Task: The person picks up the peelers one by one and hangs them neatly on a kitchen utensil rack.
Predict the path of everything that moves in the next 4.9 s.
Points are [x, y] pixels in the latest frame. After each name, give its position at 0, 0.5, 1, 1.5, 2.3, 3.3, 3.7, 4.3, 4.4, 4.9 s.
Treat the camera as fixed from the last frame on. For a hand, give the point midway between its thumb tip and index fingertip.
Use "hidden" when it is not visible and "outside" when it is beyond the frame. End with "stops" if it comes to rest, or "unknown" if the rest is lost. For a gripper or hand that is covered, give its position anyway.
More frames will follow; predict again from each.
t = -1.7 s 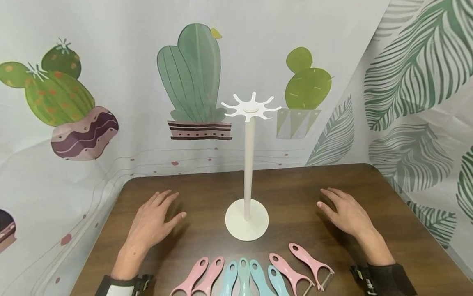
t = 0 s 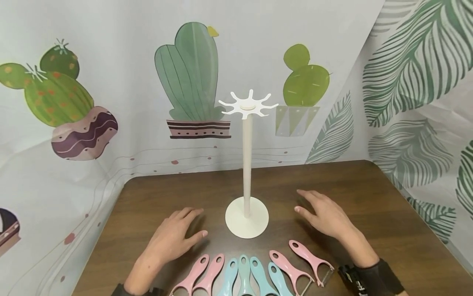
pink peeler: [192, 275] [192, 275] [192, 275] [192, 275] [196, 274] [192, 264] [194, 253] [201, 240] [202, 237] [206, 222]
left hand: [201, 220] [204, 235] [204, 246] [202, 254] [198, 262] [194, 256] [198, 247] [205, 233] [206, 230] [210, 214]
right hand: [293, 199] [285, 195] [275, 193] [264, 191] [245, 188] [232, 182] [230, 184] stops

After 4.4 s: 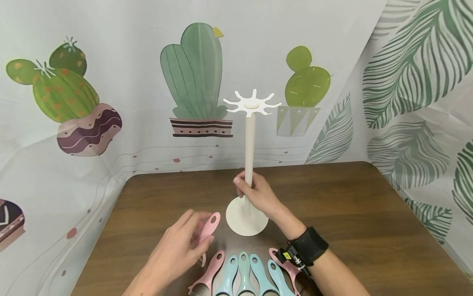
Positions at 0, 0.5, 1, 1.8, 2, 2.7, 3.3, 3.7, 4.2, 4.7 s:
pink peeler: [205, 233] [209, 218] [217, 197] [220, 173] [221, 165] [223, 143] [225, 133] [229, 130] [233, 131] [235, 131]
left hand: [208, 227] [213, 211] [219, 191] [220, 168] [221, 161] [222, 137] [223, 126] [228, 124] [231, 126] [233, 128]

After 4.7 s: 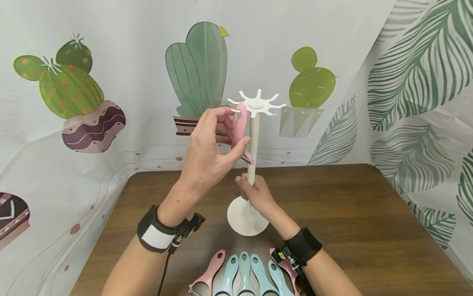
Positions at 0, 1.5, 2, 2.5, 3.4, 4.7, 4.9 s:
left hand: [237, 127] [215, 159] [213, 183] [209, 202] [211, 242] [210, 263] [210, 264]

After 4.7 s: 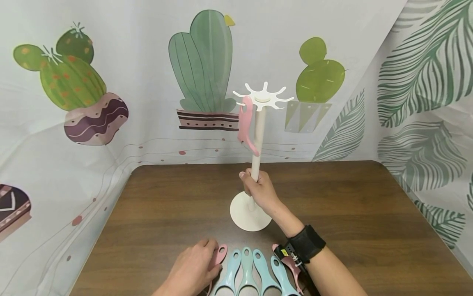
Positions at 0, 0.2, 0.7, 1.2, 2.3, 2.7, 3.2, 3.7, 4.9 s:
pink peeler: [216, 261] [216, 262] [213, 258] [211, 250] [201, 211] [203, 198] [209, 182] [211, 169] [220, 121]
left hand: [213, 259] [212, 259] [212, 256] [211, 245] [201, 205] [201, 193] [206, 176] [209, 164] [215, 119]

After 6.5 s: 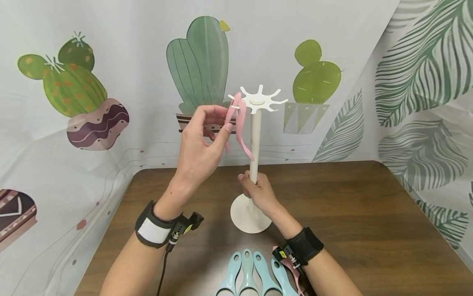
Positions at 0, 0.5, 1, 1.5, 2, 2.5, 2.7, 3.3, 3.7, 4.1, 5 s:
left hand: [225, 119] [227, 120] [228, 120] [225, 123] [220, 140] [222, 165] [223, 174] [225, 195] [225, 209] [225, 221] [230, 253]

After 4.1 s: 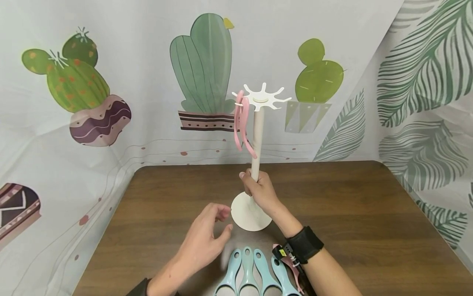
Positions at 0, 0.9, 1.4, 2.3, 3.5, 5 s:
light blue peeler: [232, 272] [232, 272] [233, 268] [231, 268] [227, 259] [221, 219]
left hand: [227, 218] [230, 250] [230, 263] [228, 266] [226, 255] [221, 214]

